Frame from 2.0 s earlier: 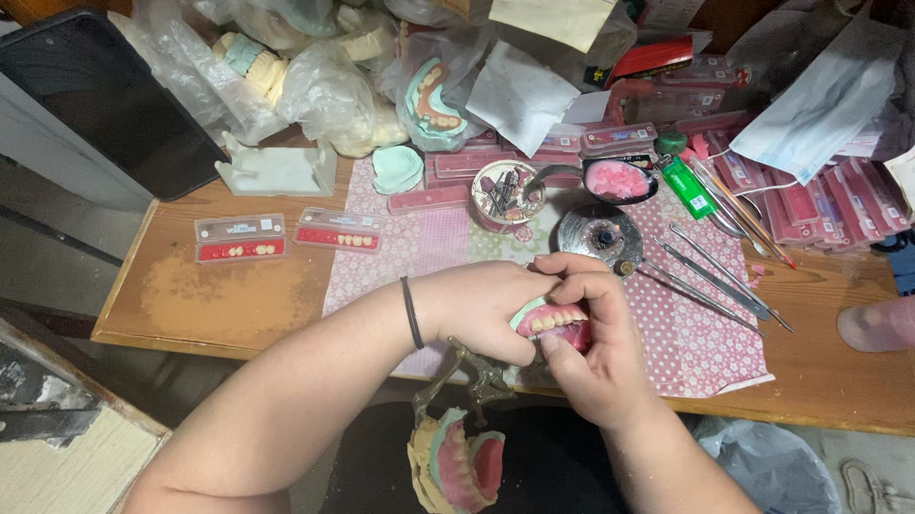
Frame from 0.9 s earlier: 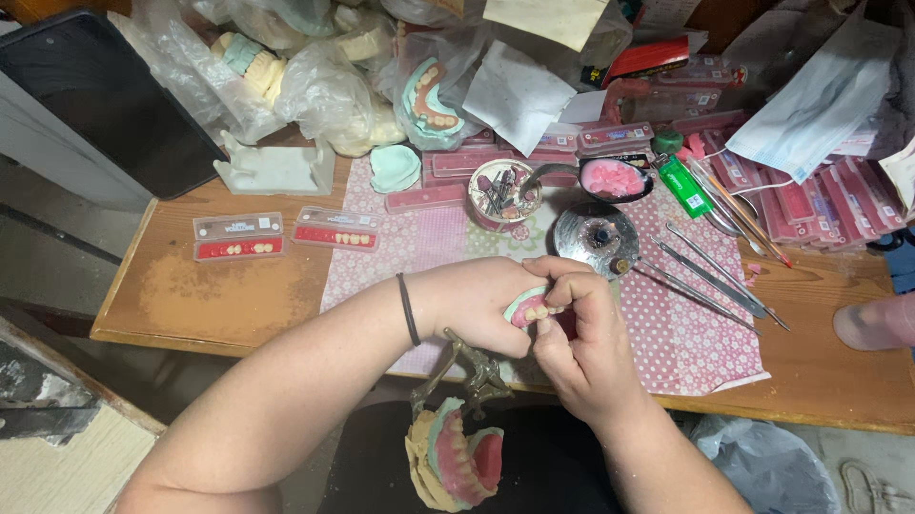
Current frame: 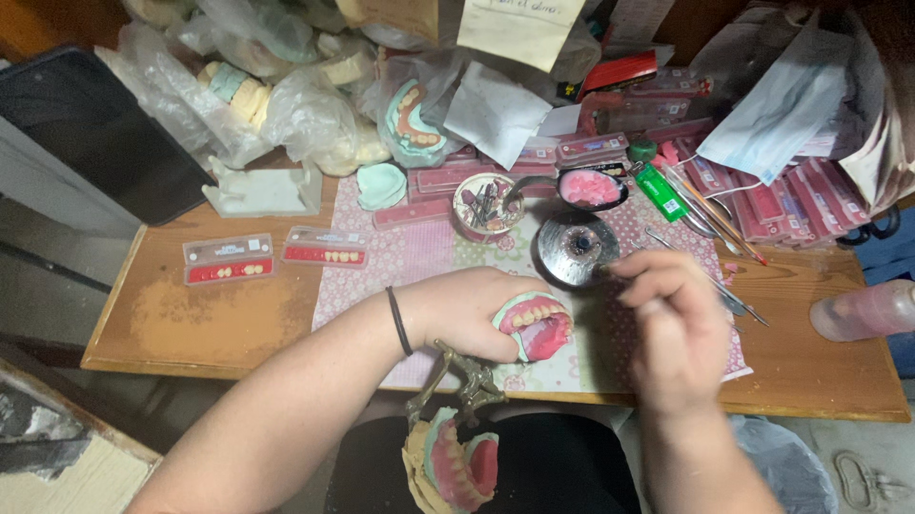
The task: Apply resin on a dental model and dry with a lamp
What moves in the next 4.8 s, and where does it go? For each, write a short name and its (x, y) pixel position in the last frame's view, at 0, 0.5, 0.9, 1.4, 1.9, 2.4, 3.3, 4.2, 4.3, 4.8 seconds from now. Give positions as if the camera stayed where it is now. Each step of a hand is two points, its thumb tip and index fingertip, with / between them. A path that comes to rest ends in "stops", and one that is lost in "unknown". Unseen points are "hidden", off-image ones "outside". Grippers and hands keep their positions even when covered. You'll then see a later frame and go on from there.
denture model on metal articulator: (479, 391) (481, 388) (478, 390) (507, 319) (525, 357) (531, 363) (532, 354) stops
left hand: (512, 352)/(551, 308) (508, 352)/(544, 322) (506, 354)/(546, 312) (506, 267)/(518, 200) (499, 273)/(562, 258) (513, 284)/(579, 285) (507, 349)/(521, 293) stops
right hand: (647, 304)/(627, 307) (613, 173)/(596, 167) (707, 150)/(706, 198) (515, 408)/(599, 329) (503, 436)/(600, 271) (523, 438)/(566, 291) (516, 426)/(566, 289) (512, 422)/(565, 289) stops

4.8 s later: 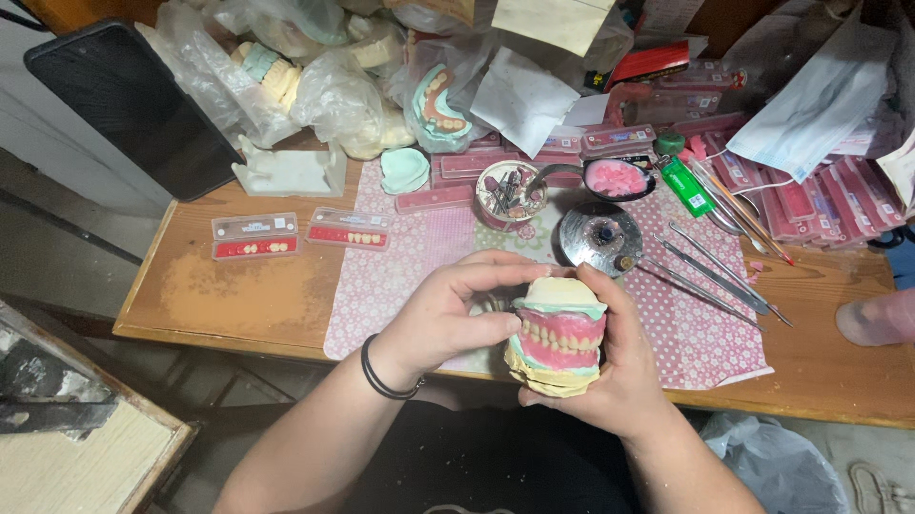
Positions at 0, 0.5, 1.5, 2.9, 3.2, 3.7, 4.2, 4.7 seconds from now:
denture model on metal articulator: (552, 334) (552, 335) (593, 348) (576, 279) (575, 278) (574, 278) (574, 288) (550, 294)
plastic torch bottle with nozzle: (878, 318) (878, 318) (878, 318) (626, 354) (630, 349) (630, 350) (900, 316) (875, 308)
left hand: (524, 326)/(545, 272) (523, 322)/(550, 274) (551, 418)/(561, 275) (560, 339)/(515, 307) (558, 338)/(516, 306) (560, 341)/(516, 306) (571, 361)/(521, 305) (553, 374)/(496, 327)
right hand: (528, 403)/(587, 273) (528, 404)/(592, 275) (589, 424)/(621, 285) (589, 379)/(645, 326) (597, 369)/(655, 323) (599, 367)/(651, 326) (868, 318)/outside (858, 321)/(885, 344)

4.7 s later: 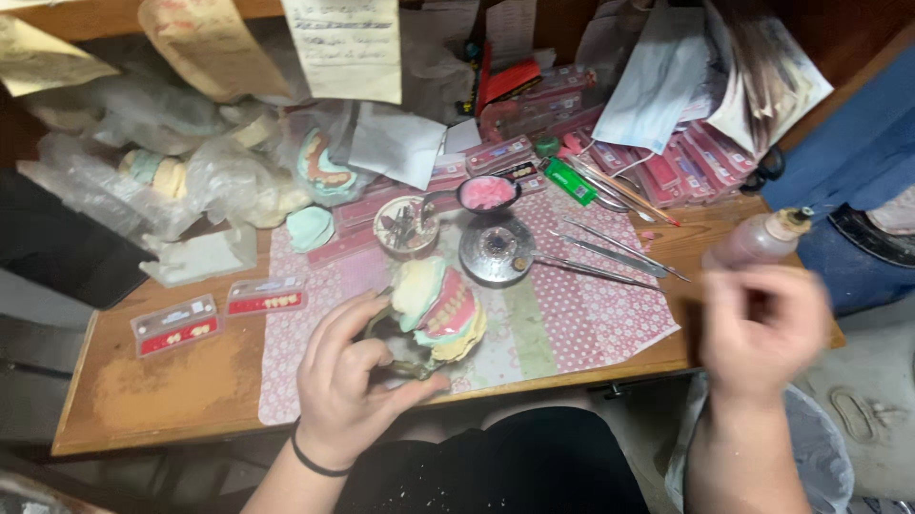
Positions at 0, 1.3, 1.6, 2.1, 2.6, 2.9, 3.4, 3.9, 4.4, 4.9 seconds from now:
double-ended metal wax spatula: (598, 274) (584, 246) (587, 249) (585, 251) (584, 253) (570, 333) (515, 392) (519, 394) (529, 383) (531, 383)
left hand: (450, 387)/(381, 357) (438, 380)/(387, 350) (435, 375)/(389, 348) stops
right hand: (716, 266)/(738, 281) (570, 237)/(553, 238) (570, 239)/(557, 239) (570, 245)/(559, 241) (569, 246)/(558, 244) (566, 336)/(547, 328) (504, 402)/(488, 378) (506, 400)/(491, 381) (518, 393)/(505, 368) (518, 389)/(503, 368)

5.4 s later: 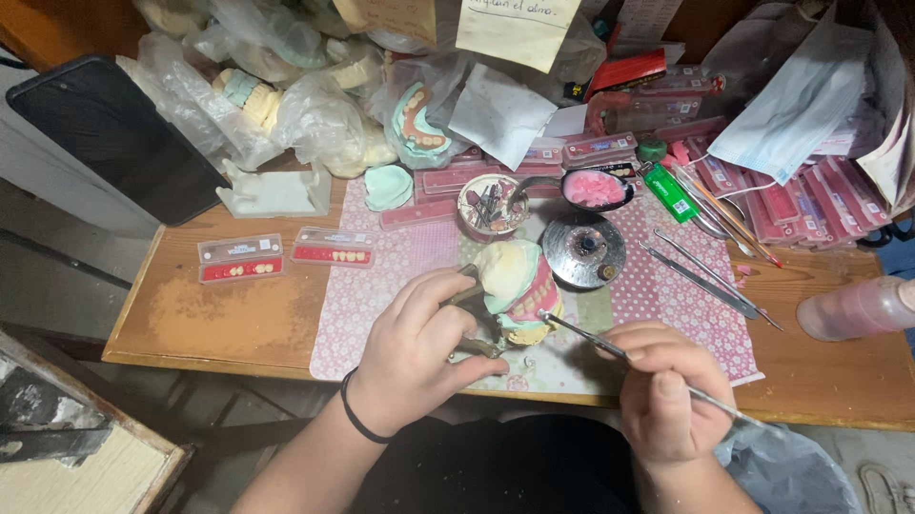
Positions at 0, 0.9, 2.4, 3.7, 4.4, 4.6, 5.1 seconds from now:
denture model on metal articulator: (512, 294) (513, 293) (512, 297) (517, 317) (465, 256) (477, 250) (485, 265)
double-ended metal wax spatula: (666, 377) (658, 337) (669, 348) (592, 335) (664, 282) (660, 268) (722, 271)
round metal alcohol lamp: (583, 251) (583, 251) (583, 251) (583, 251) (587, 251) (586, 237) (582, 233)
left hand: (511, 368)/(462, 329) (508, 367)/(463, 329) (503, 366)/(461, 333) (552, 370)/(478, 291) (511, 310)/(432, 201) (516, 304)/(450, 200) (516, 322)/(461, 230)
right hand: (667, 376)/(638, 362) (663, 334)/(636, 330) (659, 371)/(626, 337) (484, 402)/(574, 333) (596, 294)/(662, 269) (600, 277)/(661, 258) (692, 259)/(680, 241)

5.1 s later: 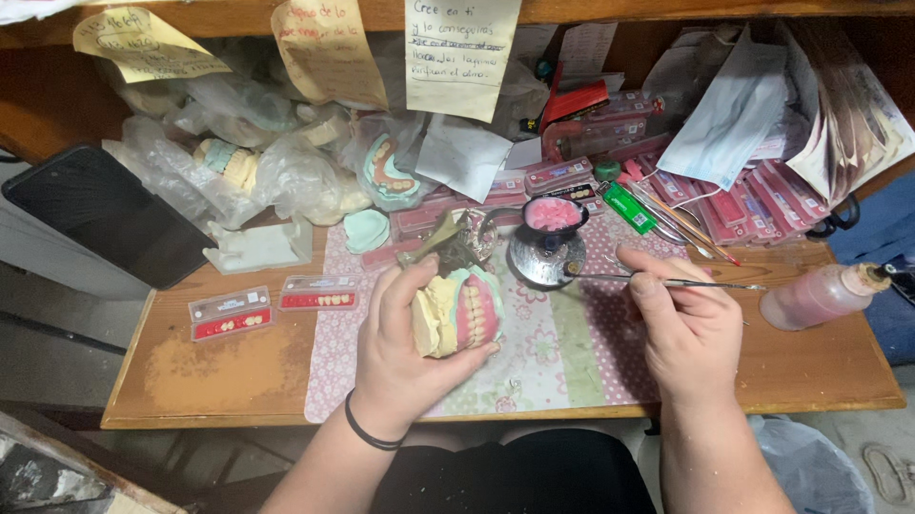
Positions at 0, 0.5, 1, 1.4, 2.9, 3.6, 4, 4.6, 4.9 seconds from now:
denture model on metal articulator: (455, 297) (465, 305) stops
double-ended metal wax spatula: (668, 280) (652, 259) (652, 254) (654, 257) (654, 257) (653, 258) (667, 260) (661, 254) (659, 253)
left hand: (490, 347)/(428, 268) (496, 358)/(447, 281) (496, 357)/(446, 279) (498, 359)/(447, 277) (499, 358)/(454, 276) stops
right hand: (640, 272)/(629, 256) (639, 243)/(614, 242) (641, 242)/(620, 241) (643, 244)/(623, 241) (642, 243)/(620, 242) (643, 245)/(622, 243) (662, 245)/(636, 245) (654, 242)/(631, 240) (652, 242)/(631, 243)

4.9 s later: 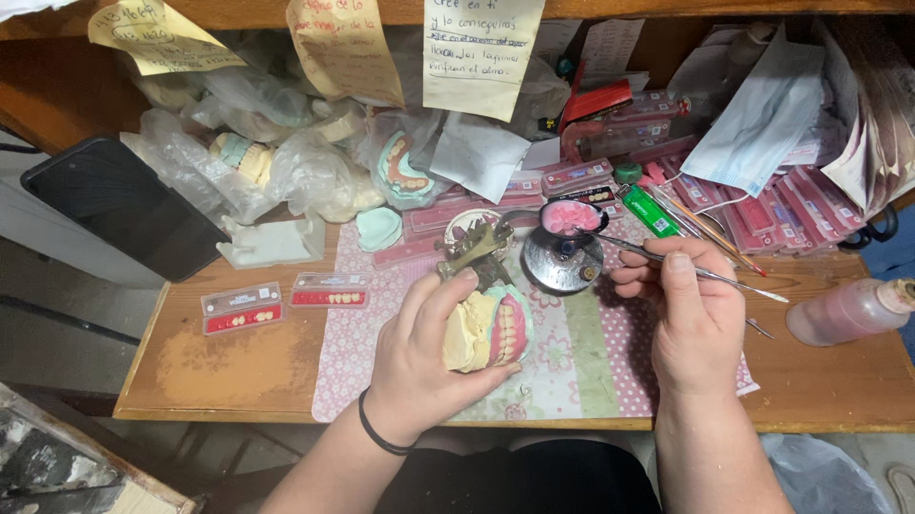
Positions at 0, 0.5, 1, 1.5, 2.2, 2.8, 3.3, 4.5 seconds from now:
double-ended metal wax spatula: (682, 263) (687, 263) (684, 264) (647, 327) (638, 328) (635, 322) (643, 326) (696, 274)
right hand: (675, 251)/(652, 251) (680, 250)/(656, 248) (676, 248)/(650, 248) (647, 333)/(621, 322) (636, 335)/(615, 320) (632, 324)/(609, 315) (640, 326)/(617, 319) (693, 262)/(671, 256)

